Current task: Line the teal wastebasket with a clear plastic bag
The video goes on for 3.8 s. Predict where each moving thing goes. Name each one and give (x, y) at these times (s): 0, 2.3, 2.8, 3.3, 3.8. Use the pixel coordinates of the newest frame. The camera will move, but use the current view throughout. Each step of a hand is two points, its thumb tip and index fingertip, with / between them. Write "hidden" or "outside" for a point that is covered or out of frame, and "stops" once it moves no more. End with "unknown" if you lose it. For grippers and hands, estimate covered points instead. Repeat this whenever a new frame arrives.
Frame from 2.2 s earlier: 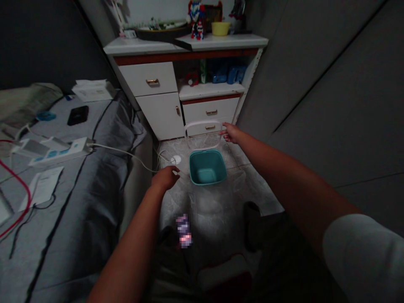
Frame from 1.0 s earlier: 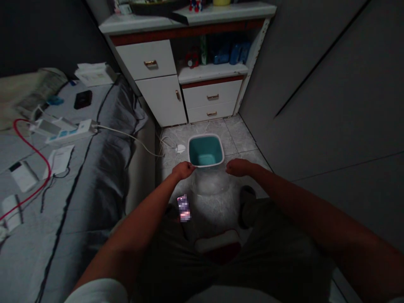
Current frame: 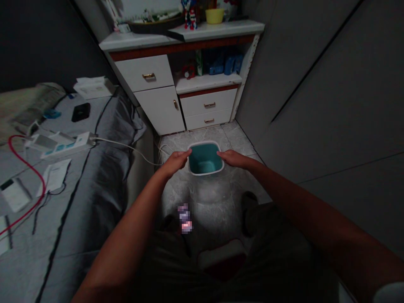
white hinged wastebasket rim: (205, 158) (202, 152) (201, 134) (199, 124) (200, 128)
left hand: (192, 149)/(181, 161) (181, 166)/(181, 168) (181, 165)/(183, 166) (176, 166)/(179, 167) (177, 165)/(179, 167)
right hand: (215, 150)/(225, 161) (214, 157)/(216, 160) (214, 133)/(212, 130) (213, 132)/(214, 119) (221, 138)/(222, 126)

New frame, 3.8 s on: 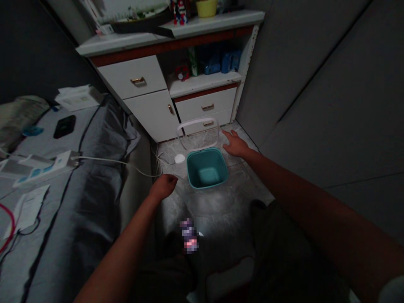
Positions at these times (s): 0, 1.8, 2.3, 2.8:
clear plastic bag: (213, 210) hidden (211, 179) (212, 175)

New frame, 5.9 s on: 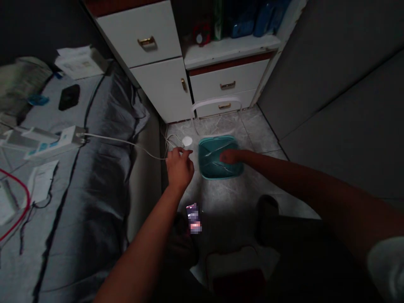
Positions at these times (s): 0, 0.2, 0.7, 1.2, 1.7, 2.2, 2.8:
left hand: (189, 160)/(192, 152) (199, 167)/(204, 162) (198, 171)/(201, 169) (196, 177)/(196, 179) (193, 178)/(194, 179) (199, 153)/(195, 151) (195, 143)/(195, 145)

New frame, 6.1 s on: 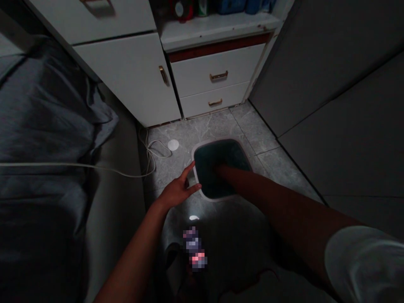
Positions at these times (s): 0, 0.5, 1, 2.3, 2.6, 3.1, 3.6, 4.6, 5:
white hinged wastebasket rim: (222, 168) (222, 169) (220, 167) (233, 181) stops
left hand: (200, 185)/(192, 163) (200, 185)/(192, 163) (200, 186)/(193, 164) (202, 217)/(200, 219) (210, 220)/(201, 228) (222, 212)/(213, 218) (224, 208)/(207, 167) (190, 191)/(145, 118) (217, 229)/(205, 232)

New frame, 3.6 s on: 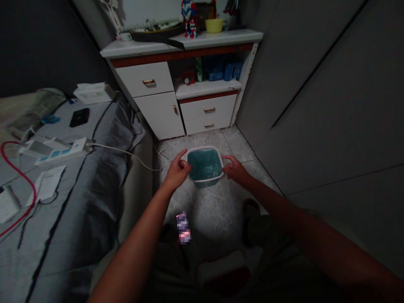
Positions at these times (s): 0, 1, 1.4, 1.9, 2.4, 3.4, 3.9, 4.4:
white hinged wastebasket rim: (205, 164) (205, 164) (205, 164) (205, 164) (201, 156) (199, 132) stops
left hand: (193, 166)/(189, 152) (179, 152)/(168, 130) (190, 176)/(184, 176) (189, 191)/(188, 190) (186, 186)/(186, 184) (180, 182)/(183, 171) (181, 186)/(185, 179) (180, 182)/(179, 174)

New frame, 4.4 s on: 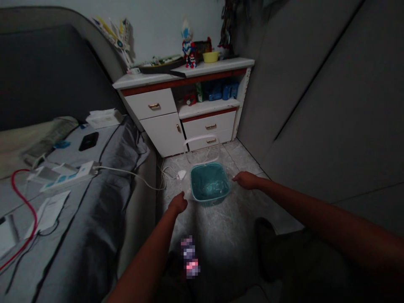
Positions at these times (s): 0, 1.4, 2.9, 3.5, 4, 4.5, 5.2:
white hinged wastebasket rim: (203, 150) (203, 150) (203, 150) (203, 150) (202, 150) (208, 181) (210, 181)
clear plastic bag: (210, 183) (215, 212) (216, 232) (217, 222) stops
left hand: (184, 201)/(183, 192) (165, 219)/(164, 213) (184, 214)/(179, 217) (188, 197)/(184, 192) (184, 184)/(179, 183) (194, 192)/(191, 194) (193, 179)/(185, 188)
right hand: (239, 181)/(231, 182) (268, 200)/(260, 185) (247, 206)/(248, 204) (241, 190)/(244, 188) (218, 151)/(219, 145) (234, 196)/(236, 198) (223, 178)/(232, 184)

